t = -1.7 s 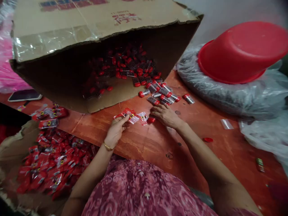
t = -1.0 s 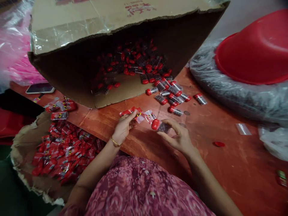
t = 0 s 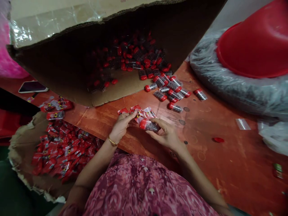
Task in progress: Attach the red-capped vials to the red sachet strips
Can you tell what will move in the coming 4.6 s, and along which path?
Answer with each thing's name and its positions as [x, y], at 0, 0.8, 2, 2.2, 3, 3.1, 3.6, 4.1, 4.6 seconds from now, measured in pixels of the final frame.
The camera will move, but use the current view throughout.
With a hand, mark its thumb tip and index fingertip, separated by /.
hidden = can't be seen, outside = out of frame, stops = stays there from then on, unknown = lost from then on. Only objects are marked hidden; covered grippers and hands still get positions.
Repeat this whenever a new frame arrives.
red-capped clear vial: [149, 126] [144, 117] [68, 127] hidden hidden hidden hidden hidden hidden
red printed sachet: [138, 115] [135, 110] [66, 127] hidden hidden hidden hidden hidden hidden
red-capped clear vial: [176, 107] [176, 107] [174, 107] [166, 110] [166, 111] [166, 111] [166, 111] [166, 111] [161, 117]
red printed sachet: [149, 113] [149, 113] [149, 113] [149, 113] [143, 113] [143, 112] [151, 120] [147, 115] [137, 113]
left hand: [139, 111]/[138, 116] [145, 114]/[142, 115] [86, 125]/[85, 129] [65, 133]/[55, 130] unknown
right hand: [149, 131]/[147, 121] [147, 121]/[146, 118] [171, 106]/[174, 104] [165, 112]/[170, 106] [147, 118]/[147, 110] [148, 116]/[149, 105] [156, 115]/[155, 124] [159, 113]/[153, 115] [159, 121]/[163, 116]

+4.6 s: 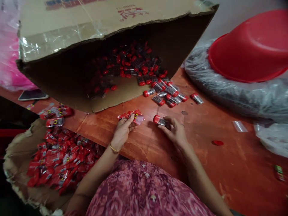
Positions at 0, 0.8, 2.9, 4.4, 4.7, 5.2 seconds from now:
red-capped clear vial: [161, 121] [148, 127] hidden hidden hidden hidden
red-capped clear vial: [158, 101] [158, 101] [157, 111] [159, 114] [157, 112] [156, 117]
left hand: [135, 114]/[135, 119] [143, 121]/[141, 119] unknown
right hand: [158, 125]/[162, 120] [147, 132]/[149, 125] [157, 114]/[157, 109] [143, 119]/[140, 123] [155, 113]/[154, 110] [158, 123]/[162, 112]

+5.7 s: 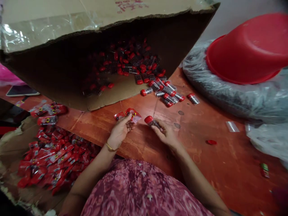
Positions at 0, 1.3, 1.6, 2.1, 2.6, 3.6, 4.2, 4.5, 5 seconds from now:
red-capped clear vial: [153, 122] [144, 123] [140, 120] [138, 118] hidden hidden hidden hidden hidden
red-capped clear vial: [167, 101] [167, 101] [167, 101] [167, 101] [165, 100] [155, 114] stops
red printed sachet: hidden hidden hidden hidden [133, 117] [135, 117] [135, 116] [137, 113] [144, 111]
left hand: [133, 114]/[132, 116] [141, 119]/[140, 121] [143, 119]/[141, 123] [141, 123]/[140, 125] unknown
right hand: [152, 125]/[149, 122] [144, 125]/[142, 125] [143, 122]/[142, 123] [136, 127]/[143, 129] [165, 101]/[166, 98] [142, 121]/[141, 119] [140, 119]/[139, 117] [138, 114]/[137, 119] [143, 114]/[146, 120]

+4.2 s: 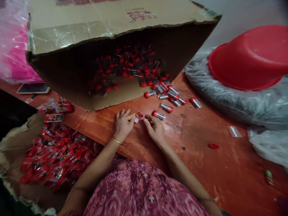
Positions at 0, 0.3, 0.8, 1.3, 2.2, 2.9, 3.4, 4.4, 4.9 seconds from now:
red-capped clear vial: [158, 115] [158, 115] [158, 115] [158, 115] [158, 114] [146, 129] [145, 124] [138, 121] [118, 124]
red printed sachet: [139, 117] [140, 114] [147, 113] [150, 113] [136, 117] [138, 120] [136, 117] [133, 115] [115, 123]
left hand: [134, 117]/[136, 114] [136, 116]/[133, 111] [134, 118]/[132, 118] [141, 117]/[139, 114] [135, 113]/[134, 117] [139, 116]/[137, 121] [144, 120]/[140, 119] [142, 118]/[143, 117] [124, 127]/[124, 128]
right hand: [144, 120]/[143, 118] [142, 114]/[141, 120] [147, 115]/[149, 122] [148, 116]/[149, 117] [157, 117]/[160, 112] [150, 125]/[145, 131] [148, 123]/[143, 127] [144, 124]/[142, 123] [144, 117]/[147, 118]

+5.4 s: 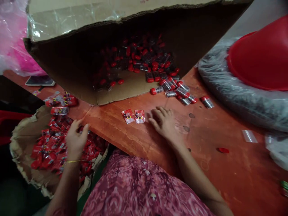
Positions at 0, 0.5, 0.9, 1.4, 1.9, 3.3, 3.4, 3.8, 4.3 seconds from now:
red-capped clear vial: [175, 105] [175, 105] [175, 105] [175, 105] [165, 115] [159, 132] [159, 132] [157, 129] [151, 118]
red printed sachet: [140, 116] [141, 114] [143, 115] [141, 115] [143, 112] [147, 116] [148, 117] [148, 116] [148, 114]
right hand: [151, 118]/[152, 111] [144, 119]/[141, 118] [145, 117]/[143, 121] [151, 114]/[149, 120] [161, 120]/[170, 116] [162, 133]/[157, 131] [161, 132]/[156, 130] [160, 129]/[154, 126] [155, 126]/[153, 123]

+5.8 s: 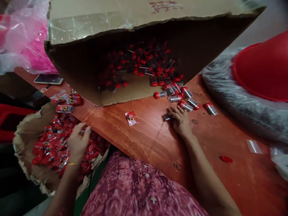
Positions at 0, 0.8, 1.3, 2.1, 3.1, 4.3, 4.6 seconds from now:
red-capped clear vial: [169, 116] [168, 117] [168, 117] [168, 120] [162, 136] [151, 127] [152, 124]
red printed sachet: [131, 118] [137, 118] [148, 119] [149, 120] [150, 125] [145, 120] [151, 115]
right hand: [175, 117]/[167, 113] [142, 120]/[141, 120] [149, 120]/[147, 127] [167, 122]/[169, 122] [160, 137]/[159, 135] [152, 133]/[150, 132] [151, 132]/[149, 130]

